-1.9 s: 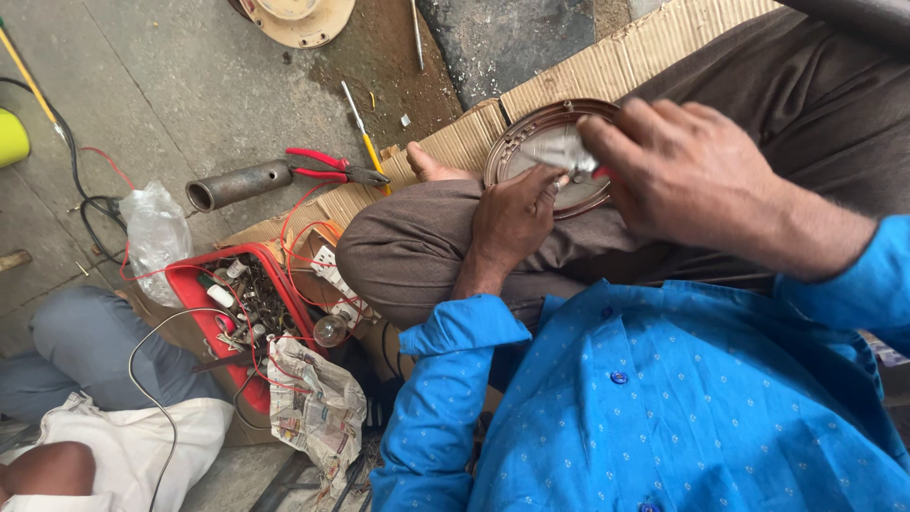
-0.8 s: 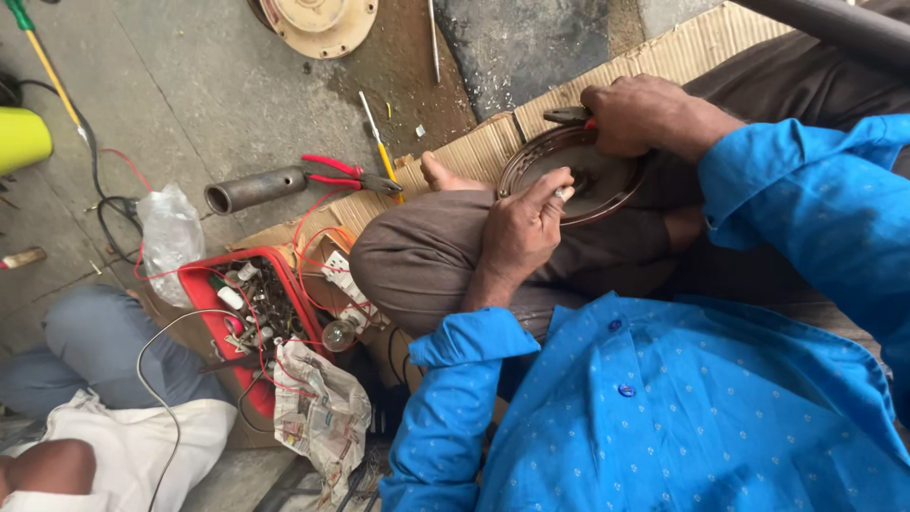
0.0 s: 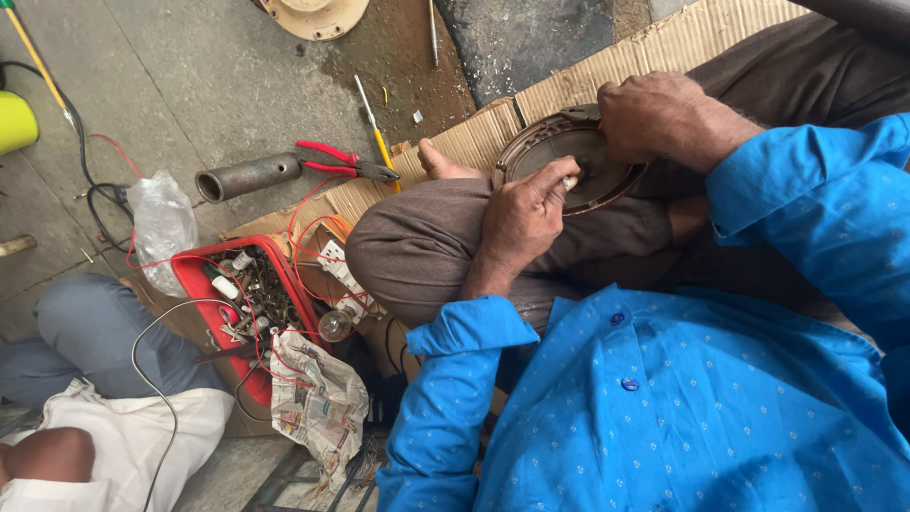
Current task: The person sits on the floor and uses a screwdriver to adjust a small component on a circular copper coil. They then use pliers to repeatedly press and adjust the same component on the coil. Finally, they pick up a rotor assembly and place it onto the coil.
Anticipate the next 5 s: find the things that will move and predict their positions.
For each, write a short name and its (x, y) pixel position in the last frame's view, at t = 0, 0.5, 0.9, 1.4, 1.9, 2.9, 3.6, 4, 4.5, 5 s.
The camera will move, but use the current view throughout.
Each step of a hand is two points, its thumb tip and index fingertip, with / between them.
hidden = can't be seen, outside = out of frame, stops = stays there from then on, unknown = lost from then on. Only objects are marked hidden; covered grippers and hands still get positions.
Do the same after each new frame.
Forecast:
small red-handled pliers with dark jaws: (596, 115) (603, 151) (602, 213) (613, 77) (590, 105) (598, 103) (626, 140) (639, 236) (588, 93) (588, 103)
round copper-rimmed fan motor housing: (572, 164) (574, 167) (574, 167) (574, 167) (582, 162) (581, 162) (620, 177) (620, 177) (620, 177) (580, 160)
small screwdriver-like metal punch: (569, 182) (574, 187) (562, 196) (579, 194) (567, 185) (573, 187) (582, 184) (579, 181) (576, 204) (570, 182)
left hand: (568, 181)/(574, 164) (563, 181)/(574, 163) (579, 194)/(588, 179) (560, 201)/(572, 185) (572, 190)/(580, 173) (577, 185)/(582, 168) (574, 187)/(589, 164) (575, 189)/(596, 161) (566, 179)/(581, 157) (575, 185)/(577, 169)
right hand: (617, 142)/(628, 115) (641, 195)/(593, 115) (632, 242)/(576, 196) (603, 141)/(611, 75) (614, 135)/(616, 101) (625, 133)/(628, 95) (657, 172)/(642, 115) (657, 215)/(627, 163) (594, 116)/(605, 73) (609, 134)/(609, 99)

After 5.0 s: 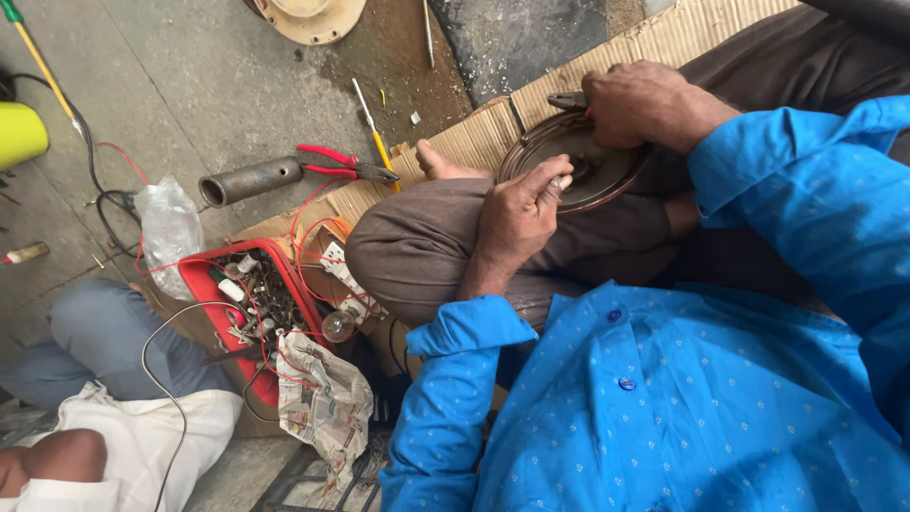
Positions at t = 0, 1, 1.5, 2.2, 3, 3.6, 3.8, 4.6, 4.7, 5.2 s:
small red-handled pliers with dark jaws: (583, 104) (594, 84) (634, 179) (640, 74) (591, 106) (599, 96) (598, 95) (626, 268) (673, 363) (570, 88)
small screwdriver-like metal punch: (563, 182) (573, 185) (570, 184) (587, 172) (569, 187) (573, 187) (570, 187) stops
right hand: (604, 134)/(604, 99) (619, 118)/(618, 71) (665, 214)/(606, 156) (639, 133)/(639, 81) (616, 132)/(619, 89) (624, 134)/(625, 83) (631, 145)/(617, 79) (635, 279)/(594, 246) (627, 280)/(582, 250) (588, 119)/(589, 80)

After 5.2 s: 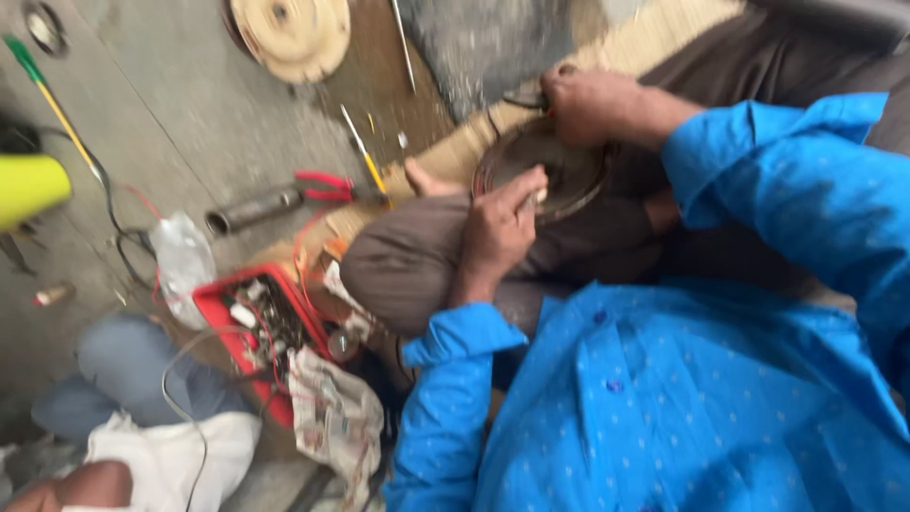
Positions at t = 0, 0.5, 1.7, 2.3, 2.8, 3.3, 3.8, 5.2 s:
small red-handled pliers with dark jaws: (540, 102) (559, 115) (590, 177) (604, 229) (556, 93) (563, 108) (566, 109) (625, 296)
right hand: (560, 130)/(558, 93) (578, 138)/(574, 96) (627, 227)/(588, 137) (611, 225)/(581, 163) (583, 139)/(581, 100) (587, 141)/(589, 97) (594, 143)/(598, 101) (614, 281)/(599, 242)

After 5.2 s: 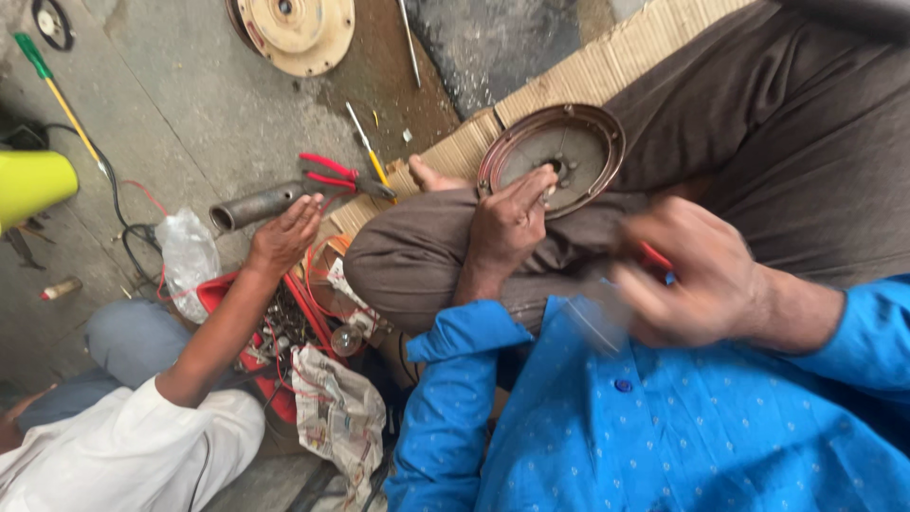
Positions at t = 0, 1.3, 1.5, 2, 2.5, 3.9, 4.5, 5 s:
small red-handled pliers with dark jaws: (626, 292) (295, 448) (271, 461) (113, 363) stops
large red-handled combination pliers: (355, 181) (355, 181) (355, 181) (355, 181) (327, 188) (618, 186) (748, 171) (624, 203)
small screwdriver-like metal punch: (547, 192) hidden hidden hidden hidden (524, 196) (523, 203) hidden
right hand: (612, 274)/(595, 235) (462, 359)/(410, 334) (383, 347)/(391, 343) (310, 233)/(305, 211) (342, 199)/(350, 177) (602, 210)/(589, 156) (721, 260)/(720, 129) (662, 236)/(659, 174)

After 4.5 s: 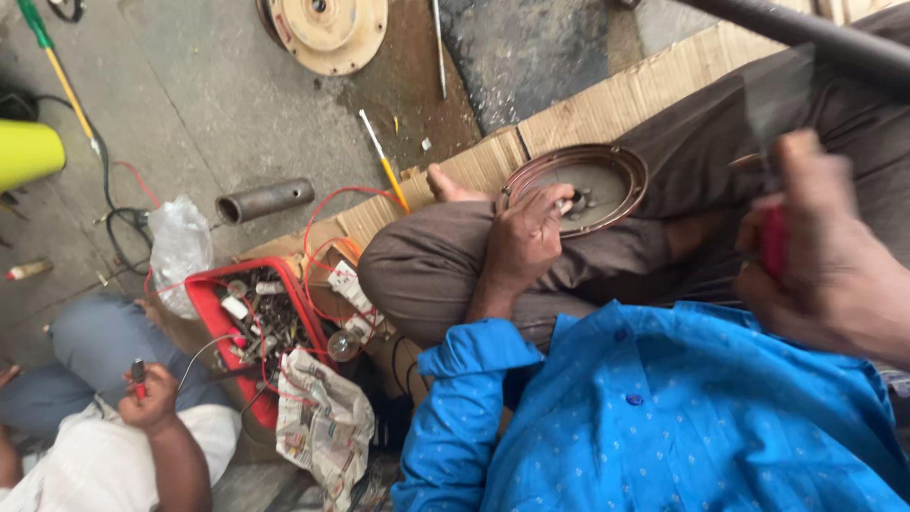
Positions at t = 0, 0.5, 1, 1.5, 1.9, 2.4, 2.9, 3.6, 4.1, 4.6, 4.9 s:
large red-handled combination pliers: (776, 192) (667, 212) (619, 217) (692, 205) (643, 166) (628, 170) (620, 206) (630, 179) (623, 174) (622, 228) (636, 235)
left hand: (555, 193)/(563, 178) (555, 220)/(567, 200) (558, 224)/(569, 210) (558, 219)/(574, 199) (559, 221)/(570, 204) (566, 209)/(575, 193) (566, 215)/(571, 208) (556, 206)/(568, 193) (571, 215)/(576, 198) (569, 230)/(572, 229) (571, 238)/(582, 222)
right hand: (746, 268)/(757, 154) (703, 240)/(708, 185) (670, 247)/(672, 201) (667, 234)/(688, 181) (647, 228)/(650, 196) (640, 222)/(648, 187) (675, 240)/(672, 189) (653, 214)/(650, 177) (641, 224)/(644, 187) (661, 263)/(663, 216) (692, 281)/(696, 243)

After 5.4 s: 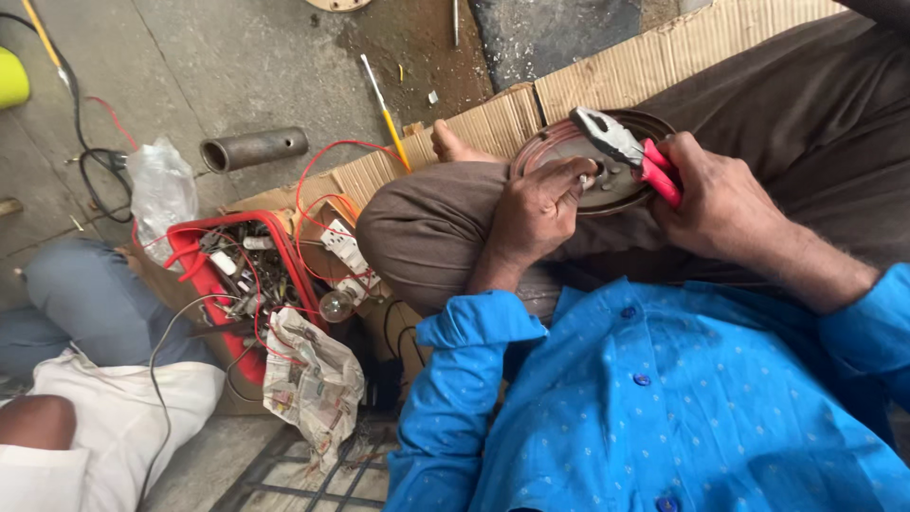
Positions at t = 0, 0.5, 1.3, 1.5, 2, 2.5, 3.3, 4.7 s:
large red-handled combination pliers: (640, 156) (633, 162) (689, 192) (649, 145) (622, 164) (638, 174) (657, 162) (705, 193)
small screwdriver-like metal punch: (586, 181) (587, 179) (596, 194) (586, 187) (583, 184) (590, 187) (595, 197) (594, 197)
left hand: (576, 202)/(584, 190) (586, 170)/(594, 156) (581, 190)/(590, 176) (578, 197)/(589, 183) (582, 189)/(590, 176) (586, 183)/(593, 174) (583, 186)/(593, 173) (582, 200)/(595, 185)
right hand: (655, 206)/(666, 173) (655, 210)/(667, 161) (699, 232)/(723, 193) (670, 205)/(677, 159) (638, 204)/(652, 167) (668, 215)/(679, 168) (670, 209)/(682, 172) (686, 213)/(706, 168)

